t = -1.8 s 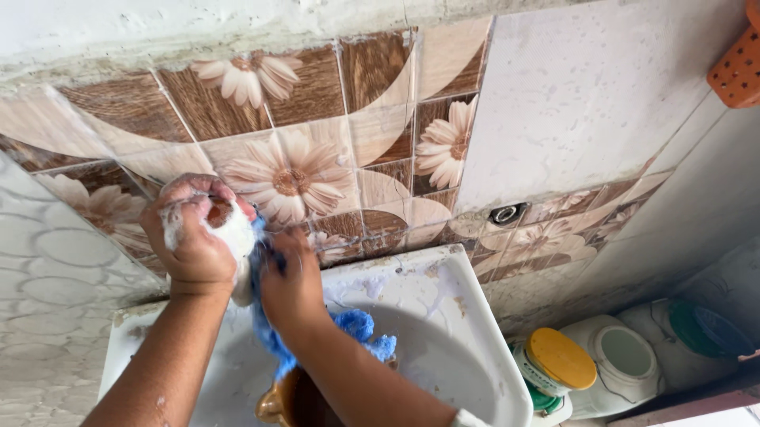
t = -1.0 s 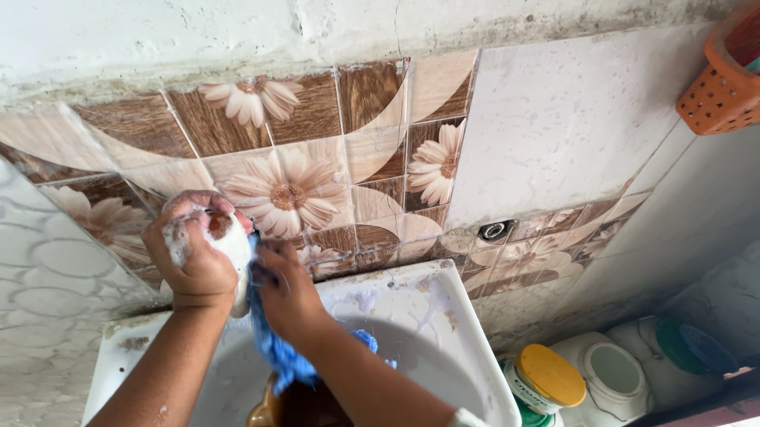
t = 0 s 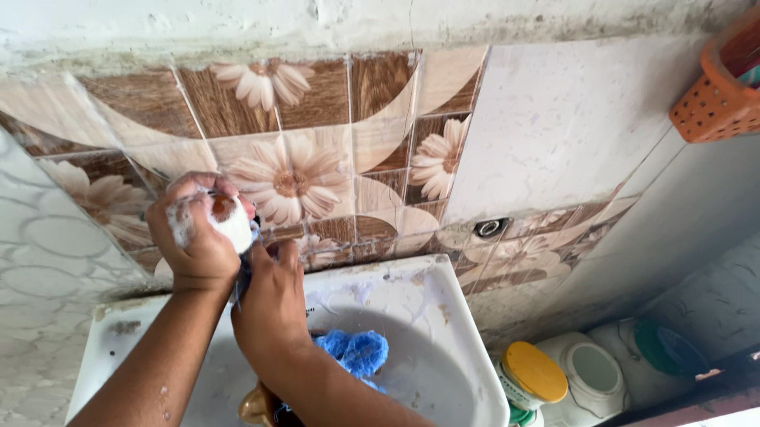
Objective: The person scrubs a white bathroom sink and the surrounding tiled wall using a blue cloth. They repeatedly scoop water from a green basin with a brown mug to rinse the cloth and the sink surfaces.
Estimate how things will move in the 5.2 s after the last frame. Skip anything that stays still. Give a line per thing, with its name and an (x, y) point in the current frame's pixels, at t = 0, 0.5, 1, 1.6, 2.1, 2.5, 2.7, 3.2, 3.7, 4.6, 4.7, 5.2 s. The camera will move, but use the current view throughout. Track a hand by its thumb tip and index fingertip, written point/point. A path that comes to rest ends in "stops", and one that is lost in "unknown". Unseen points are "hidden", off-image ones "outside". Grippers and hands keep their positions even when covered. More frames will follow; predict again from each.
blue scrubbing cloth: (348, 350) (352, 363) (272, 364) (270, 363) (308, 334) (203, 305) (158, 349) (217, 332) (226, 358) (228, 405) (217, 399) (219, 384)
left hand: (202, 201)/(230, 200) (197, 202)/(226, 201) (204, 200)/(229, 200) (210, 198)/(235, 198) (207, 192)/(228, 191) (214, 240)/(232, 209) (170, 264)/(154, 215) (199, 239)/(195, 207) (196, 236)/(180, 220) (218, 262)/(200, 255) (220, 256)/(200, 247) (214, 261)/(221, 250)
right hand: (255, 315)/(256, 265) (257, 317)/(253, 277) (258, 296)/(243, 293) (266, 279)/(265, 259) (309, 263)/(303, 247) (216, 209)/(201, 186) (208, 259)/(197, 221) (216, 257)/(203, 216) (213, 255)/(200, 213) (212, 262)/(198, 217) (214, 260)/(194, 220) (215, 259)/(186, 221)

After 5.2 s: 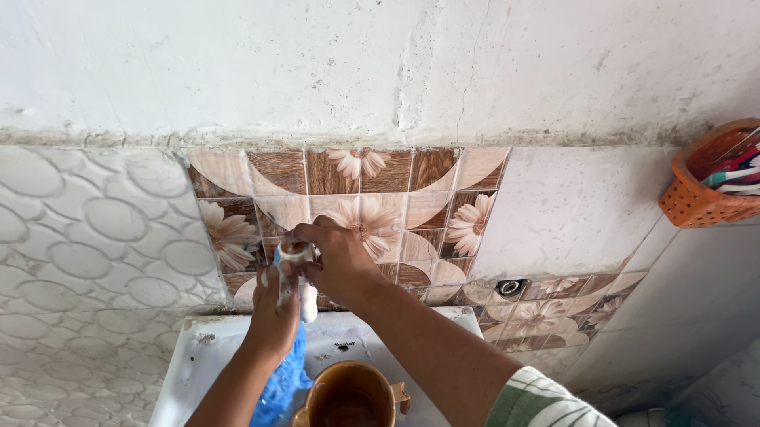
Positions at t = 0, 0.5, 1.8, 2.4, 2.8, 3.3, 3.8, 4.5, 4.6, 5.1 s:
blue scrubbing cloth: (285, 370) (278, 368) (304, 360) (283, 355) (278, 341) (280, 344) (406, 330) (369, 283) (375, 303) (348, 326)
left hand: (295, 273)/(294, 267) (270, 263)/(306, 256) (244, 270)/(286, 262) (258, 259)/(262, 257) (288, 241)/(300, 243) (266, 267)/(284, 266) (337, 271)/(308, 235) (332, 256)/(325, 231) (325, 254)/(315, 232) (329, 251)/(321, 238)
right hand: (303, 269)/(289, 240) (294, 272)/(285, 242) (278, 272)/(264, 243) (274, 267)/(290, 238) (303, 268)/(321, 240) (322, 272)/(337, 248) (393, 266)/(429, 226) (381, 212)/(403, 188) (377, 219)/(377, 195) (297, 246)/(308, 240)

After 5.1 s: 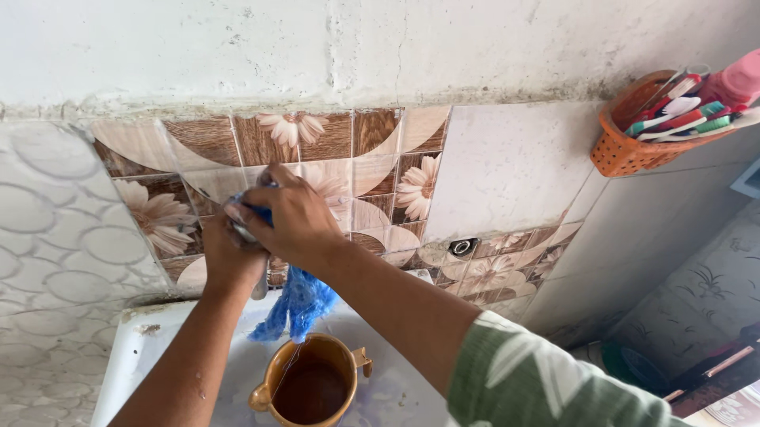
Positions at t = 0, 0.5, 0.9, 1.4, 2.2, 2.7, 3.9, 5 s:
blue scrubbing cloth: (297, 297) (296, 295) (290, 295) (293, 298) (286, 297) (280, 308) (372, 299) (310, 308)
left hand: (274, 223)/(265, 211) (275, 222)/(261, 208) (268, 221)/(259, 211) (267, 225)/(257, 215) (257, 219)/(251, 216) (250, 225)/(240, 227) (279, 231)/(255, 209) (268, 202)/(231, 220)
right hand: (233, 217)/(247, 211) (239, 231)/(245, 218) (242, 226)/(247, 210) (237, 241)/(233, 225) (219, 219)/(247, 207) (218, 234)/(263, 221) (351, 216)/(379, 207) (276, 252)/(264, 229)

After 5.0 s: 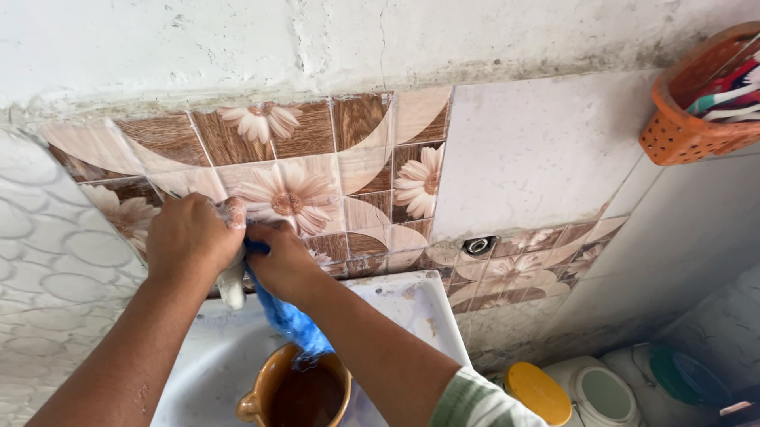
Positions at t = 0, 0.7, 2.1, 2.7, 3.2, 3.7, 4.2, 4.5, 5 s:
blue scrubbing cloth: (289, 316) (313, 334) (266, 354) (252, 294) (271, 349) (215, 326) (185, 325) (166, 329) (207, 408)
left hand: (241, 201)/(204, 221) (238, 194)/(204, 213) (245, 198)/(213, 216) (245, 198)/(212, 216) (242, 196)/(211, 213) (214, 198)/(196, 218) (150, 309)/(163, 281) (153, 305)/(109, 274) (227, 346)/(231, 330)
right hand: (251, 255)/(241, 229) (244, 306)/(230, 272) (254, 290)/(240, 248) (254, 308)/(241, 255) (254, 295)/(237, 253) (198, 352)/(181, 312) (141, 289)/(164, 265) (253, 342)/(261, 349) (291, 406)/(300, 398)

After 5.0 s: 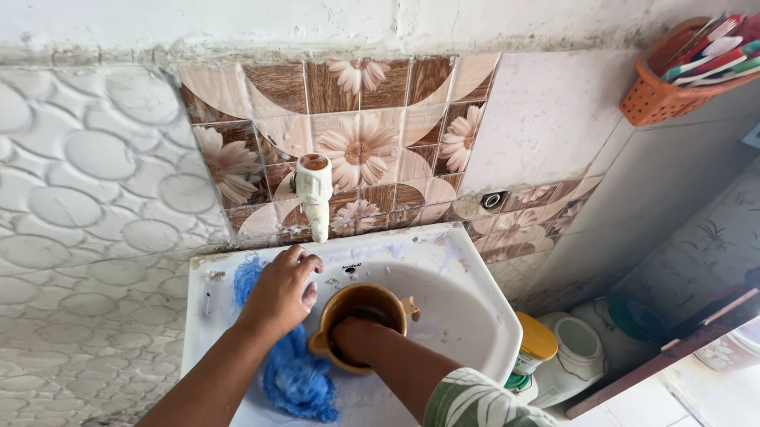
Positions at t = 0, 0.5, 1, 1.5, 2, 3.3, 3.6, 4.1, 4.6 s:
brown plastic mug: (361, 327) (359, 321) (365, 322) (364, 334) (338, 317) (464, 183) (386, 125) (481, 136) (489, 107)
left hand: (311, 285)/(315, 271) (294, 278)/(295, 266) (291, 277)/(292, 267) (294, 274)/(295, 264) (296, 264)/(298, 255) (305, 173)/(307, 173) (321, 139)/(316, 143) (315, 122)/(316, 132) (318, 82)/(306, 101)
right hand: (348, 350)/(352, 345) (339, 341)/(343, 334) (344, 349)/(348, 339) (354, 357)/(352, 342) (352, 364)/(329, 318) (476, 187)/(427, 126) (398, 129)/(344, 39) (470, 137)/(421, 83) (482, 114)/(448, 63)

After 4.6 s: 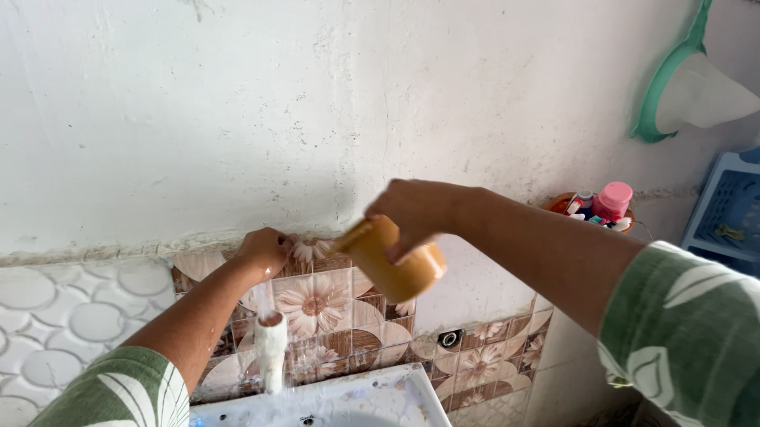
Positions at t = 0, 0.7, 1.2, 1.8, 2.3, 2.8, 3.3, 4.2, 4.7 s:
brown plastic mug: (394, 257) (400, 236) (352, 257) (379, 244) (313, 223) (389, 257) (433, 305) (732, 417) outside
left hand: (294, 240)/(286, 254) (282, 248)/(278, 262) (267, 261)/(261, 273) (192, 251)/(180, 277) (215, 270)/(216, 278) (177, 284)/(170, 291) (208, 304)/(201, 309) (326, 328)/(322, 327) (492, 364)/(486, 360)
right hand: (392, 261)/(370, 229) (383, 240)/(370, 204) (323, 263)/(311, 228) (345, 247)/(338, 208) (277, 236)/(278, 202) (349, 268)/(363, 237) (413, 340)/(419, 284) outside/(727, 409) outside

